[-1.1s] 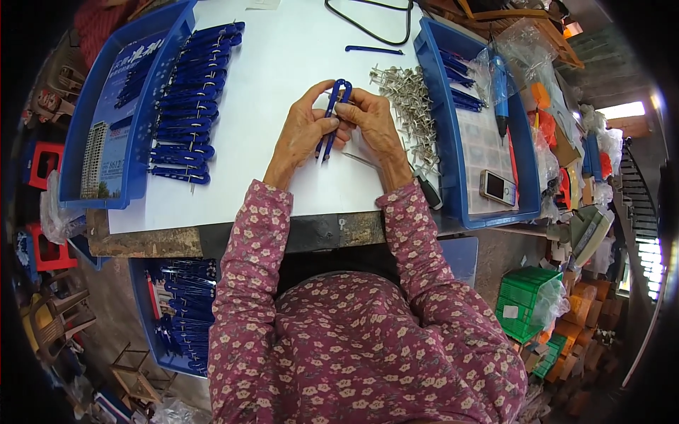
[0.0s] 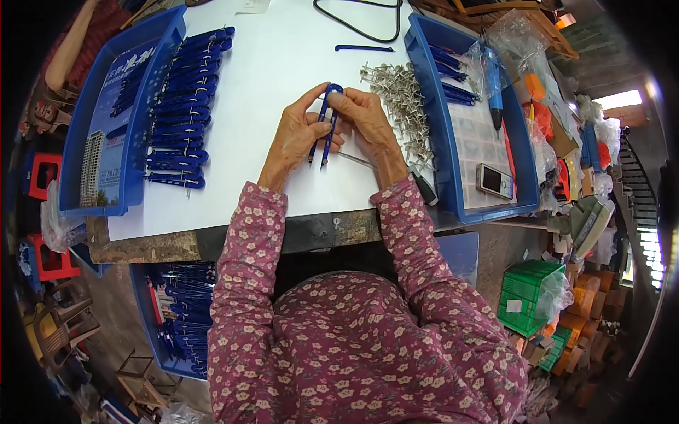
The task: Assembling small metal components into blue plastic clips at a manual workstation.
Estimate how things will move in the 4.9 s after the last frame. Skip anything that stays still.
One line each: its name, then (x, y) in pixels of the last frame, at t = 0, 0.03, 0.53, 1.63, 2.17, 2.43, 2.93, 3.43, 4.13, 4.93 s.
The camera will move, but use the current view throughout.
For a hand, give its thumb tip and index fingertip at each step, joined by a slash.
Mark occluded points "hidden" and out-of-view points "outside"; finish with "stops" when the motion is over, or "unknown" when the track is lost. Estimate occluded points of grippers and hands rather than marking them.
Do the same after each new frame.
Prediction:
blue plastic clip with metal fitting: (327, 120) (327, 119) (328, 119) (332, 122) (333, 129) (326, 124) (325, 107) (221, 71) (206, 82) hidden
left hand: (332, 126)/(329, 88) (331, 126)/(329, 87) (331, 125)/(328, 86) (333, 126)/(333, 88) (331, 131)/(338, 92) (322, 132)/(328, 87) (308, 121)/(313, 77) (248, 78)/(221, 54) (250, 80)/(224, 56) outside
right hand: (334, 95)/(332, 107) (335, 95)/(333, 108) (336, 96)/(334, 106) (342, 94)/(337, 105) (341, 96)/(340, 106) (340, 96)/(335, 104) (334, 82)/(335, 89) (243, 61)/(247, 65) (220, 62)/(230, 73) (267, 104)/(264, 104)

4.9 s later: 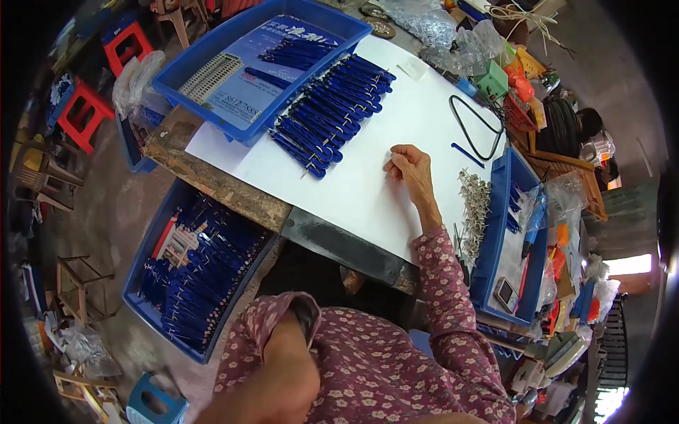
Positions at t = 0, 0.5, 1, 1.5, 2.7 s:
blue plastic clip arm: (267, 77) (267, 77) (267, 77) (276, 83) (317, 74)
left hand: outside (221, 414)/outside (308, 131)/(327, 115) (262, 86)/(276, 75) (326, 64)/(329, 57)
right hand: (396, 154)/(390, 152) (381, 148)/(376, 147) (383, 157)/(377, 157) (376, 158)/(372, 156) (377, 156)/(374, 151)

